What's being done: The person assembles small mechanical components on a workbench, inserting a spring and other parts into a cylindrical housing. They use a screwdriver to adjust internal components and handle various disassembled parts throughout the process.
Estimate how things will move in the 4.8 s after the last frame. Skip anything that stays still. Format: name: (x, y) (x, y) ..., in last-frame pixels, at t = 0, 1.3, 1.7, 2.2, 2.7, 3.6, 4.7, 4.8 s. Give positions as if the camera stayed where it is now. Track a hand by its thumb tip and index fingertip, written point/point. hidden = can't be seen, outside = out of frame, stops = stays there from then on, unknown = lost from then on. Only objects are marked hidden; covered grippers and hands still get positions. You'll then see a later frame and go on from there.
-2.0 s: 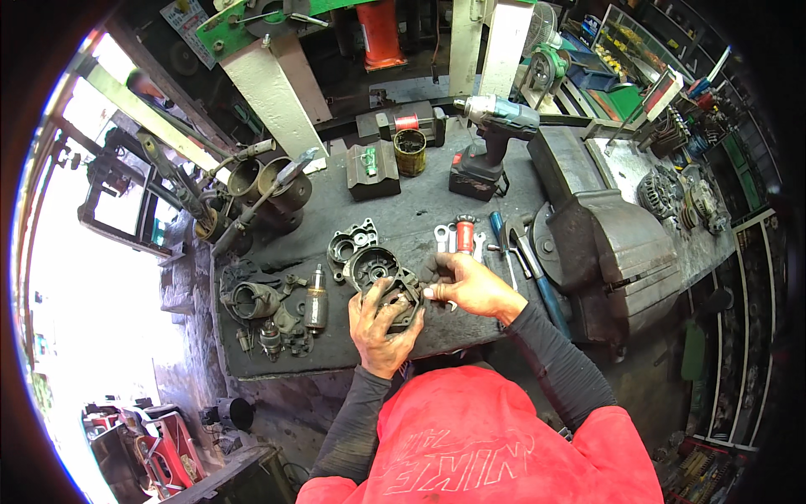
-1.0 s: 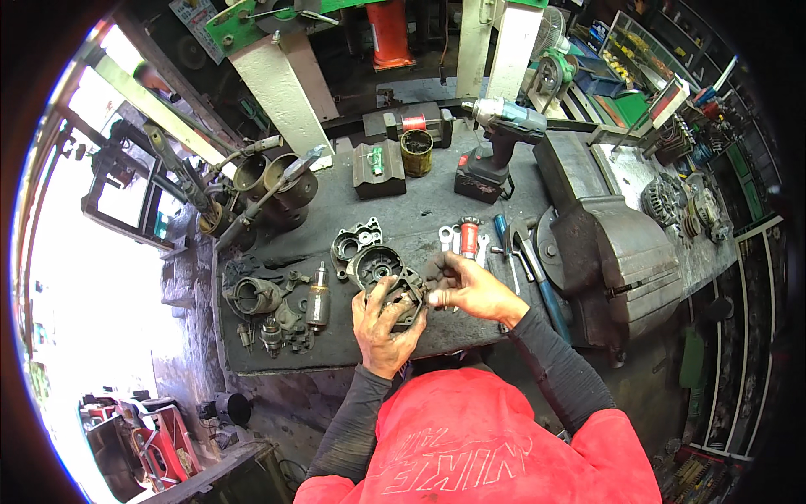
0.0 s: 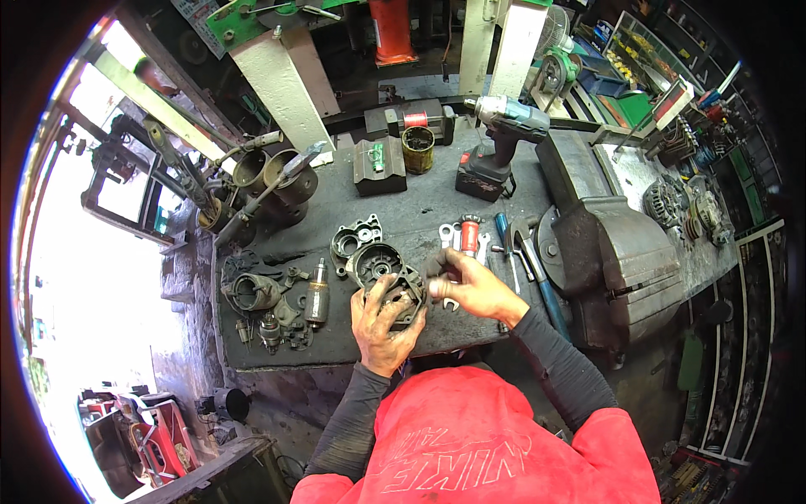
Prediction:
left hand: (419, 311)/(408, 301) (417, 312)/(406, 299) (412, 314)/(400, 304) (401, 324)/(386, 309) (407, 323)/(397, 305) (406, 309)/(398, 289) stops
right hand: (423, 284)/(427, 278) (423, 289)/(422, 276) (413, 288)/(417, 279) (407, 296)/(402, 300) (408, 288)/(406, 298) (430, 278)/(429, 286) (415, 315)/(421, 296) (415, 314)/(421, 295)

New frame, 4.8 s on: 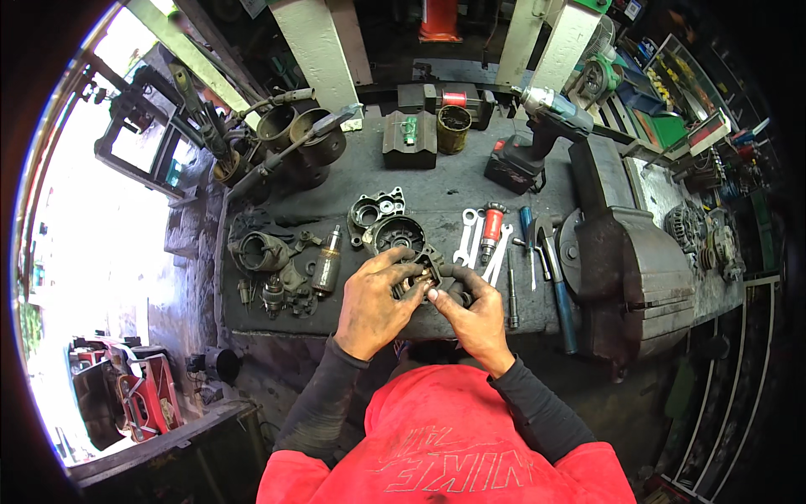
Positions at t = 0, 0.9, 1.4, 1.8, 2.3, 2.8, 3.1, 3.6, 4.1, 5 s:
copper terminal bolt: hidden hidden hidden (414, 279) (414, 275) (475, 328) (469, 334) (465, 340) (436, 334) (370, 394)
left hand: (422, 285)/(419, 265) (427, 280)/(423, 261) (418, 281)/(412, 263) (411, 288)/(401, 272) (399, 298)/(396, 267) (460, 355)/(453, 313) (467, 347)/(471, 323) (455, 340)/(466, 324) (426, 337)/(436, 322) (360, 401)/(362, 387)
right hand: (431, 291)/(439, 272) (432, 287)/(438, 270) (441, 288)/(441, 270) (423, 284)/(421, 266) (432, 275)/(435, 262) (494, 318)/(487, 317) (486, 325)/(478, 325) (479, 334)/(477, 330) (510, 302)/(494, 307) (453, 314)/(443, 312)

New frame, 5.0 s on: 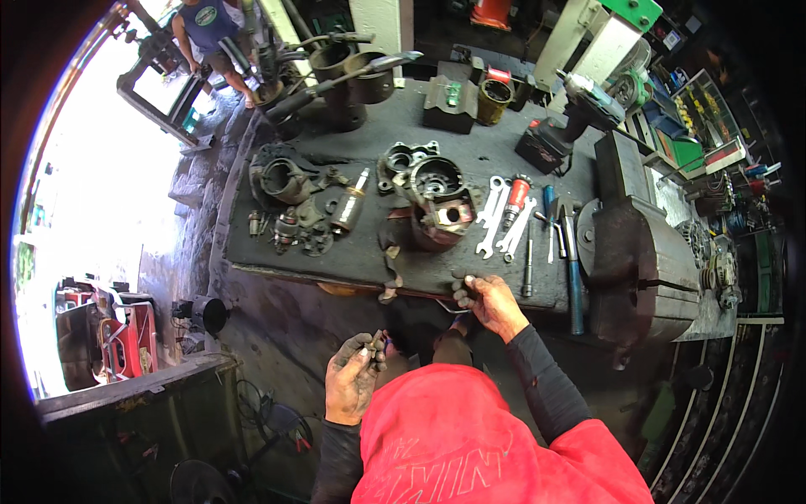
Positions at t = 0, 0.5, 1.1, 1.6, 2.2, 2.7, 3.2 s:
copper terminal bolt: (375, 345) (293, 352) (277, 347) (258, 310) (273, 290) (288, 281) (312, 267)
small round washer: hidden hidden hidden hidden (353, 280) (363, 275) (324, 266)
left hand: (363, 352)/(367, 337) (285, 361)/(287, 347) (272, 357)/(272, 345) (250, 315)/(255, 304) (261, 295)/(270, 284) (277, 287)/(286, 273) (302, 265)/(305, 249)
right hand: (468, 279)/(457, 276) (374, 272)/(373, 273) (316, 256)/(322, 251) (369, 253)/(367, 254) (355, 291)/(345, 258) (364, 265)/(354, 259) (323, 269)/(325, 255)

